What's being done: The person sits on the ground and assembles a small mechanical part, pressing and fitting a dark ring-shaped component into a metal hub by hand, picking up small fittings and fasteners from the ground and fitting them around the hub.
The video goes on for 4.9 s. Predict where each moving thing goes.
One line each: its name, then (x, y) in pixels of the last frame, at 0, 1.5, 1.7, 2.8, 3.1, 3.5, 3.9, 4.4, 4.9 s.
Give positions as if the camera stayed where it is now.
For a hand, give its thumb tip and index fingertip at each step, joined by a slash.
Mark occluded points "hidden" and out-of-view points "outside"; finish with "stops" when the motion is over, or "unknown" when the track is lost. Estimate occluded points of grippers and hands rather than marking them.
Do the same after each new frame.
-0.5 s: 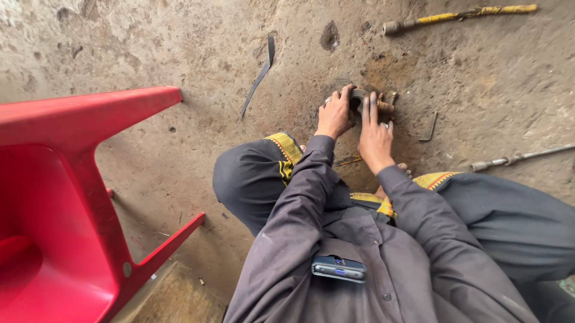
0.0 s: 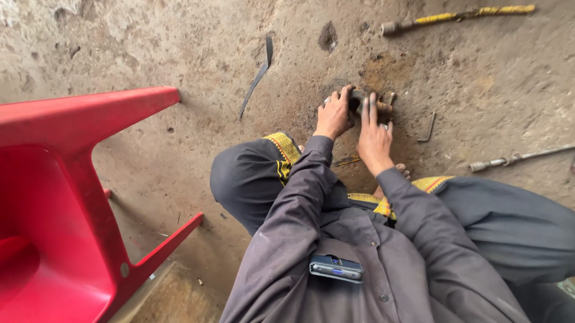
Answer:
left hand: (354, 116)/(352, 81) (357, 118)/(358, 83) (358, 120)/(358, 83) (366, 130)/(360, 81) (368, 129)/(362, 81) (357, 129)/(361, 81) stops
right hand: (367, 140)/(368, 103) (367, 138)/(370, 104) (364, 144)/(369, 108) (368, 147)/(374, 111) (367, 148)/(375, 113) (365, 149)/(372, 111) stops

